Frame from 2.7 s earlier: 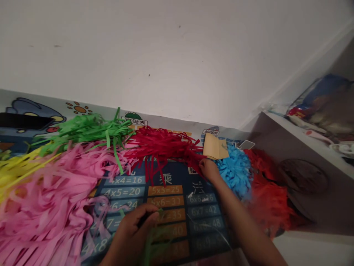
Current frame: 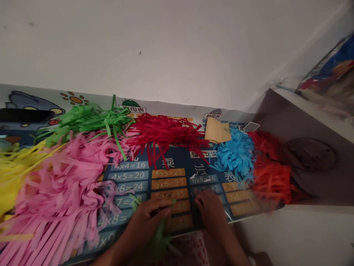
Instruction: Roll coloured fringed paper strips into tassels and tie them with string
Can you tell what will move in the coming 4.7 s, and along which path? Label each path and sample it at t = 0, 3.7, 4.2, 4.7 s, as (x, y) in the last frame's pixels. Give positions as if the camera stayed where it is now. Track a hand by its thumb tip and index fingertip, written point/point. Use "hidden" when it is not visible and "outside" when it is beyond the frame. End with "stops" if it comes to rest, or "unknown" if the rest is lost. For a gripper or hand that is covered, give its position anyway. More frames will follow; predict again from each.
orange fringed paper strip: (272, 180) (282, 158) (294, 161) (265, 154)
white string: hidden (211, 197) (210, 203) (210, 210)
left hand: (170, 208)/(172, 205) (205, 223)/(209, 229) unknown
right hand: (198, 199)/(197, 205) (301, 151)/(301, 155) (314, 150)/(308, 150) (271, 128)/(271, 135)

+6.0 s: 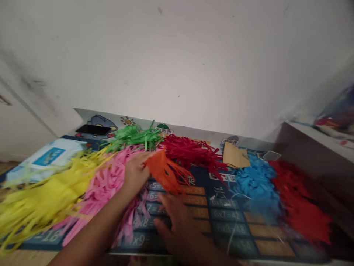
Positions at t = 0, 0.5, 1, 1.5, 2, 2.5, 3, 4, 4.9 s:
orange fringed paper strip: (162, 168) (136, 187) (178, 198) (189, 210) (190, 208) (187, 205) (186, 205) (187, 205) (189, 200)
left hand: (150, 161)/(158, 155) (125, 197)/(139, 177) (158, 210)/(170, 193) (188, 231)/(189, 213) (188, 230)/(191, 214) (177, 198)/(174, 204) (176, 196)/(173, 200) (176, 198)/(175, 198) (179, 204)/(182, 205)

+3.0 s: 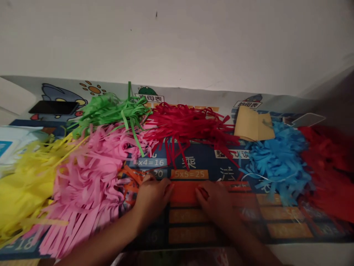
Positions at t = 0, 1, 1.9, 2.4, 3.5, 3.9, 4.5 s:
orange fringed paper strip: (184, 192) (185, 191) (187, 189) (184, 186) (190, 184) (185, 183) (184, 183)
left hand: (171, 184)/(168, 187) (170, 185)/(170, 185) (173, 197)/(177, 196) (170, 186)/(168, 192) (177, 189)/(179, 188) (170, 185)/(172, 188) (171, 181)/(168, 186)
right hand: (198, 188)/(199, 192) (199, 187)/(200, 188) (201, 195)/(197, 194) (198, 185)/(201, 189) (200, 184)/(200, 185) (198, 183)/(199, 185) (198, 179)/(201, 183)

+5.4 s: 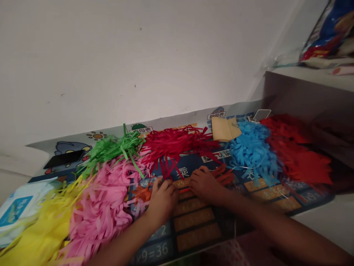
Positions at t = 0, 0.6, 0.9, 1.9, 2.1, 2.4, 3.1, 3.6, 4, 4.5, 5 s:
orange fringed paper strip: (184, 189) (183, 192) (183, 192) (191, 216) (194, 219) (190, 212) (174, 210) (182, 225) (186, 224) stops
left hand: (178, 192)/(179, 195) (175, 195)/(176, 197) (175, 193)/(173, 197) (178, 219)/(187, 212) (182, 208)/(187, 207) (185, 203)/(190, 203) (170, 190)/(171, 190) (179, 198)/(184, 198) (182, 205)/(187, 206) (183, 205)/(187, 208) (183, 204)/(186, 206)
right hand: (188, 187)/(189, 187) (194, 190)/(194, 191) (193, 188)/(194, 187) (188, 216)/(188, 217) (188, 209)/(191, 210) (190, 196)/(192, 199) (219, 145)/(219, 148) (187, 200)/(187, 199) (188, 201)/(188, 205) stops

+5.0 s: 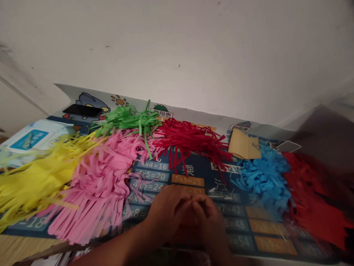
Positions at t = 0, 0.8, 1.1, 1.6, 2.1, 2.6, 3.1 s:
orange fringed paper strip: (187, 220) (185, 220) (186, 220) (186, 220) (185, 219) (185, 214) (179, 231)
white string: hidden hidden hidden (206, 197) (196, 198) (197, 201) hidden
left hand: (187, 200)/(189, 203) (191, 206)/(192, 203) (188, 203)/(188, 204) (189, 206)/(192, 208) (188, 202)/(191, 205) (180, 197)/(181, 201) (187, 230)/(189, 238)
right hand: (193, 201)/(191, 203) (192, 204)/(192, 205) (193, 204)/(190, 207) (194, 205)/(190, 206) (194, 203)/(191, 205) (202, 201)/(199, 200) (199, 212)/(196, 216)

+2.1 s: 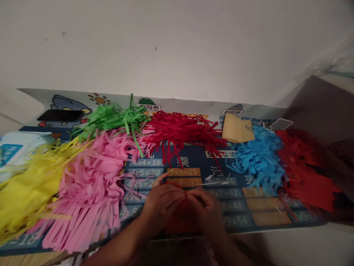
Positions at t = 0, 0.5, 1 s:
orange fringed paper strip: (181, 213) (181, 207) (174, 227)
left hand: (182, 196)/(186, 198) (175, 191)/(176, 195) (182, 224)/(184, 232)
right hand: (190, 195)/(186, 197) (198, 191)/(195, 191) (195, 202)/(193, 207)

